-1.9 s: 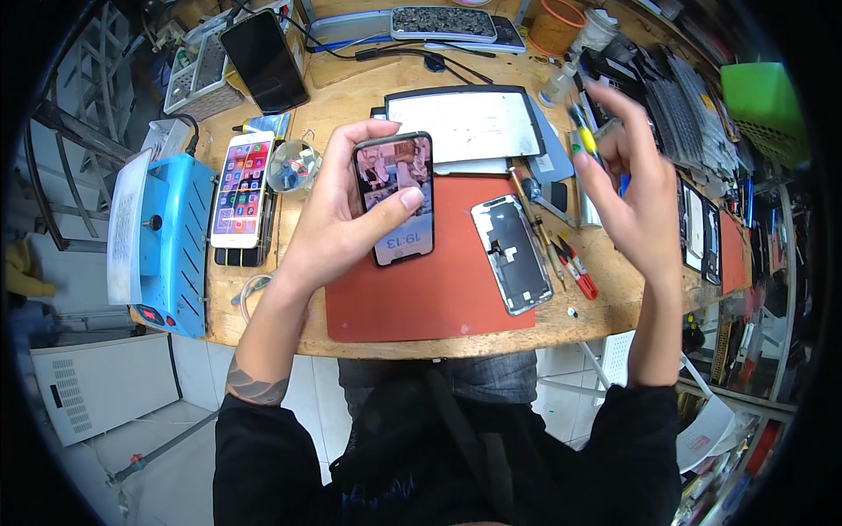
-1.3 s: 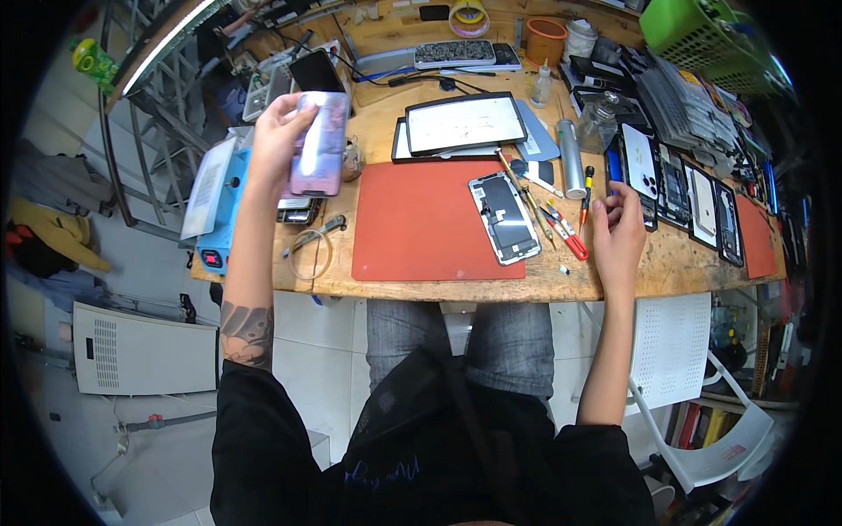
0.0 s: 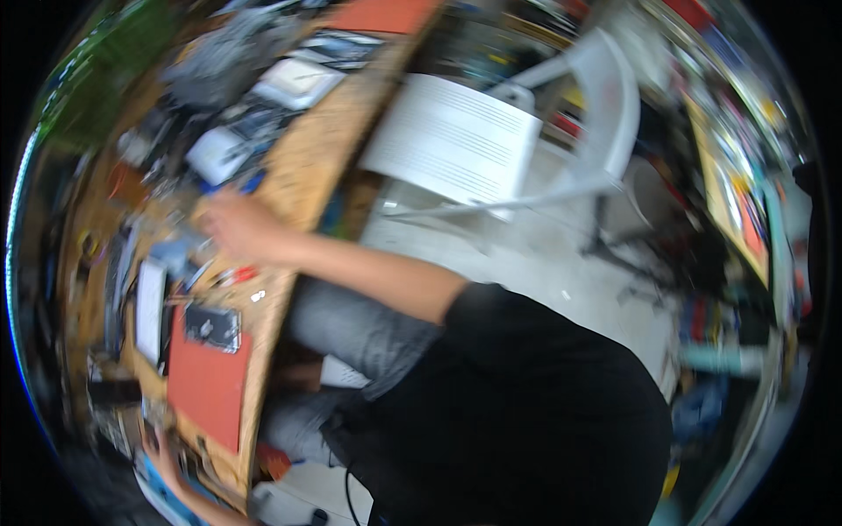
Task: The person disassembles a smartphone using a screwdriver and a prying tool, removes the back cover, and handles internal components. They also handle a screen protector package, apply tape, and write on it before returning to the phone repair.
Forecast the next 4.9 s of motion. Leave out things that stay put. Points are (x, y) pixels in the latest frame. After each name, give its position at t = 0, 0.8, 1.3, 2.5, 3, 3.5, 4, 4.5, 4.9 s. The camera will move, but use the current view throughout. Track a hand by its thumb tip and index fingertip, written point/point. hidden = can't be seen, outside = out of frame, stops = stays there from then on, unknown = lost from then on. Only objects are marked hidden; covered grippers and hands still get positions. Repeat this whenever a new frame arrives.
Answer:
blue hinged screen box: hidden hidden (627, 197) (611, 218) (611, 218) (616, 221) (613, 222) (625, 206) (662, 141)
left hand: (154, 428)/(146, 429) (239, 390)/(223, 382) (474, 274)/(421, 239) (517, 181)/(506, 167) (517, 181)/(508, 165) (528, 178)/(515, 169) (523, 178)/(515, 170) (536, 180)/(529, 172) (513, 255)/(492, 228)
right hand: (212, 233)/(217, 231) (580, 218)/(584, 217) (615, 192)/(616, 204) (594, 221)/(605, 229) (597, 223)/(609, 233) (617, 226)/(615, 230) (614, 232)/(611, 232) (629, 210)/(631, 213) (673, 161)/(667, 150)

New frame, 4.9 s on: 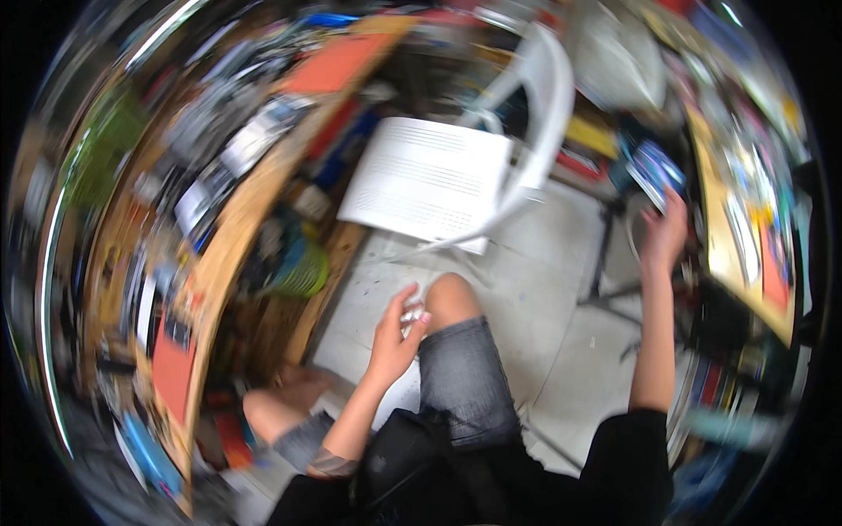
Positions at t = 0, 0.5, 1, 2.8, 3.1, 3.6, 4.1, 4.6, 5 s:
detached phone screen panel: (178, 330) (178, 330) (178, 330) (178, 330) (181, 326) (169, 331) (155, 393) (166, 408) (187, 406)
blue hinged screen box: (657, 175) (249, 389) (192, 389) (180, 426) (174, 416) (178, 407) stops
left hand: (428, 316)/(414, 286) (209, 395)/(224, 342) (180, 364)/(202, 329) (159, 434)/(153, 397) (153, 428)/(151, 390) (157, 414)/(156, 380) (159, 413)/(154, 383) (160, 418)/(155, 388) (165, 413)/(165, 382)
right hand: (669, 199)/(663, 186) (302, 394)/(296, 390) (167, 354)/(160, 339) (168, 347)/(187, 336) (197, 339)/(194, 306) (176, 328)/(181, 331) (169, 392)/(161, 384) (186, 420)/(174, 397) (232, 374)/(201, 364)

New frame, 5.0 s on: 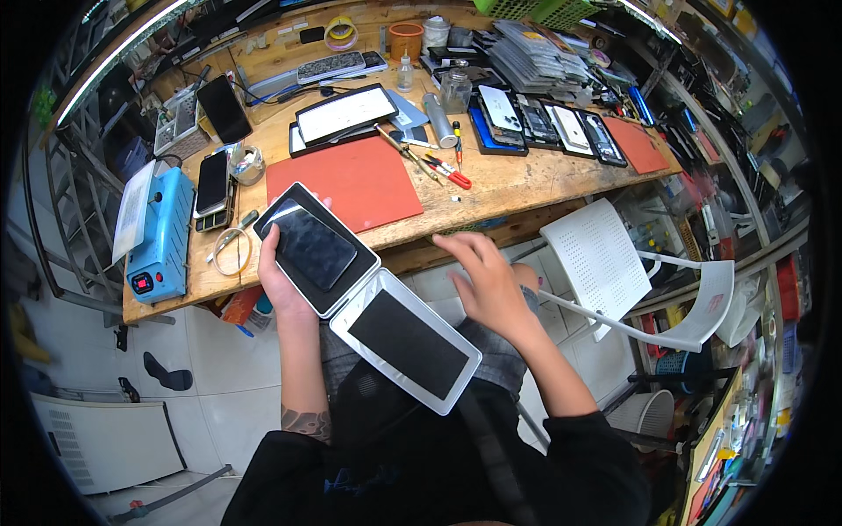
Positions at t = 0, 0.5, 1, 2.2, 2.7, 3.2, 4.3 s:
detached phone screen panel: (312, 246) (350, 242) hidden hidden hidden hidden hidden
blue hinged screen box: (316, 250) (353, 247) (389, 263) (396, 279) (314, 204) (302, 203) (320, 206)
left hand: (276, 227)/(307, 197) (308, 214)/(324, 191) (315, 230)/(363, 211) (360, 231)/(377, 221) (279, 165)/(292, 166) (271, 166)/(278, 165) (287, 174)/(288, 169)
right hand: (447, 279)/(435, 243) (433, 310)/(431, 288) (412, 261)/(428, 231) (419, 288)/(424, 299) outside outside outside

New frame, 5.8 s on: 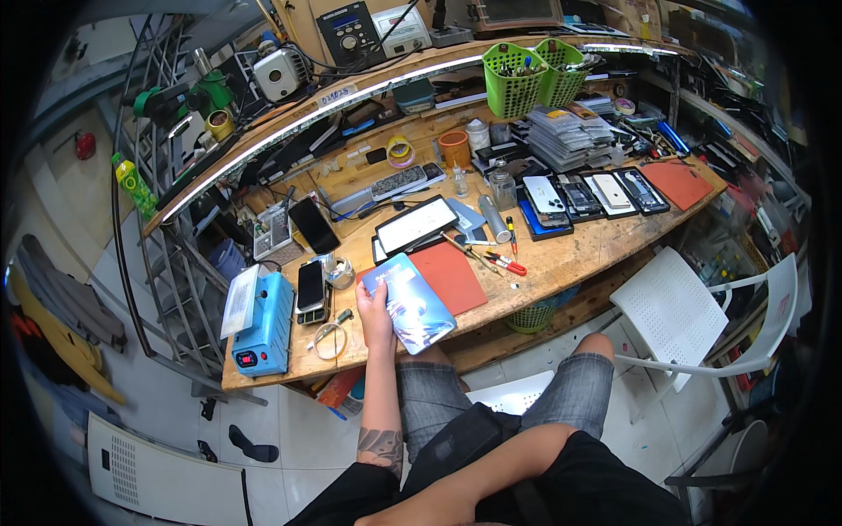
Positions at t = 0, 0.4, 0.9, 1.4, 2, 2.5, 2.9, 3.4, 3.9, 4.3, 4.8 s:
blue hinged screen box: (408, 304) (408, 302) (414, 301) (409, 301) (401, 300) (403, 297) (409, 294) (409, 293) (412, 291) (423, 291) (431, 292)
left hand: (380, 280)/(376, 275) (381, 280)/(377, 275) (382, 281)/(364, 276) (380, 283)/(361, 279) (378, 287)/(347, 284) (382, 286)/(356, 279) (391, 283)/(360, 273) (385, 285)/(373, 273) (386, 283)/(362, 271) (387, 281)/(374, 272) (393, 281)/(383, 273)
right hand: outside outside outside outside outside outside outside (497, 524)/(477, 523) (477, 498)/(456, 499) (472, 478)/(452, 479) (468, 475)/(448, 476)

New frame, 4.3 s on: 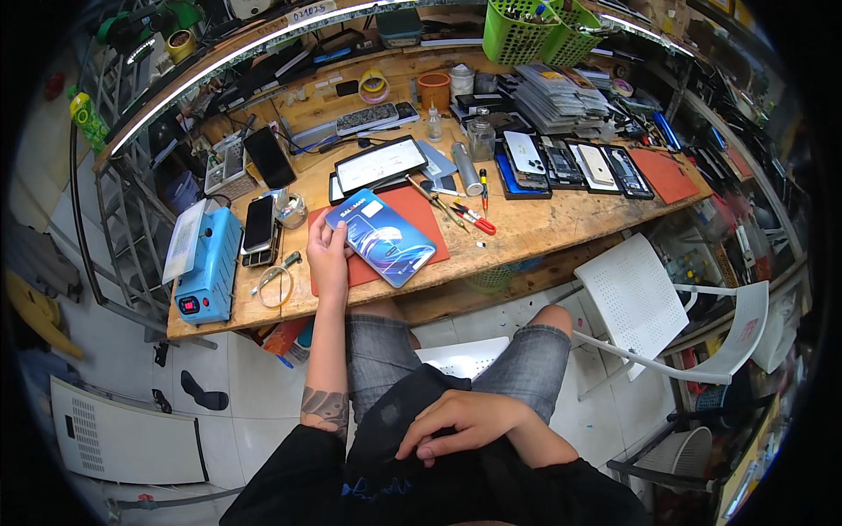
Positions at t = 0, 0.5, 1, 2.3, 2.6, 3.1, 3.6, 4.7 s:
roll of cream masking tape: (374, 88) (374, 88) (374, 88) (374, 88) (374, 88) (374, 88) (374, 88) (389, 98)
left hand: (342, 223)/(329, 212) (348, 223)/(339, 213) (347, 224)/(338, 214) (361, 227)/(340, 202) (358, 227)/(350, 209) (349, 228)/(349, 216) (352, 164)/(353, 148) (378, 101)/(378, 94)
right hand: (422, 455)/(401, 455) (418, 452)/(397, 450) (411, 445)/(393, 444) (399, 380)/(395, 378) (402, 381)/(393, 383) (446, 336)/(447, 341) (441, 340)/(445, 355) (459, 322)/(459, 326)

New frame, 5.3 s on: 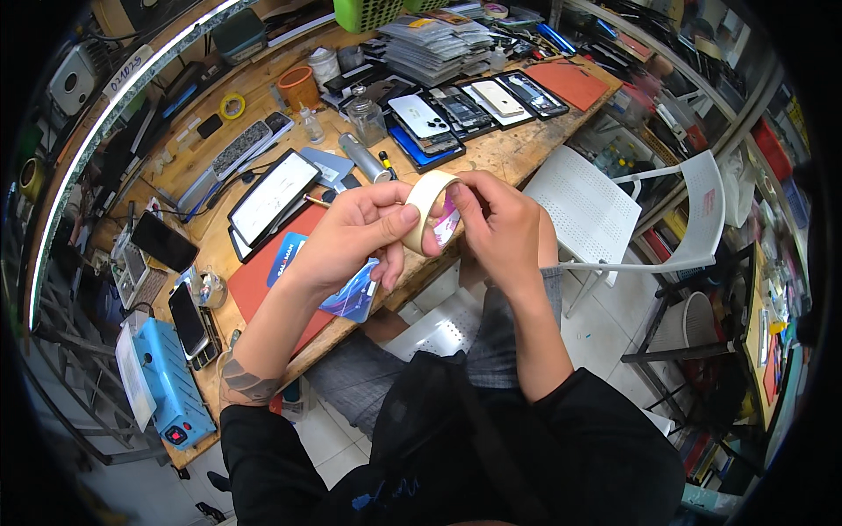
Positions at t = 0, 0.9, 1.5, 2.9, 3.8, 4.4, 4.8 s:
roll of cream masking tape: (433, 213) (478, 162) (494, 110) (385, 220) (371, 222) (358, 225) (372, 221)
left hand: (420, 207)/(437, 210) (459, 207)/(481, 193) (467, 179)/(464, 171) (407, 256)/(408, 245) (389, 246)/(384, 240) (387, 241)/(384, 235) (393, 247)/(391, 236)
right hand: (456, 183)/(456, 169) (502, 172)/(508, 135) (509, 133)/(510, 131) (413, 227)/(417, 220) (397, 218)/(401, 219) (401, 228)/(404, 226) (399, 225)/(397, 213)

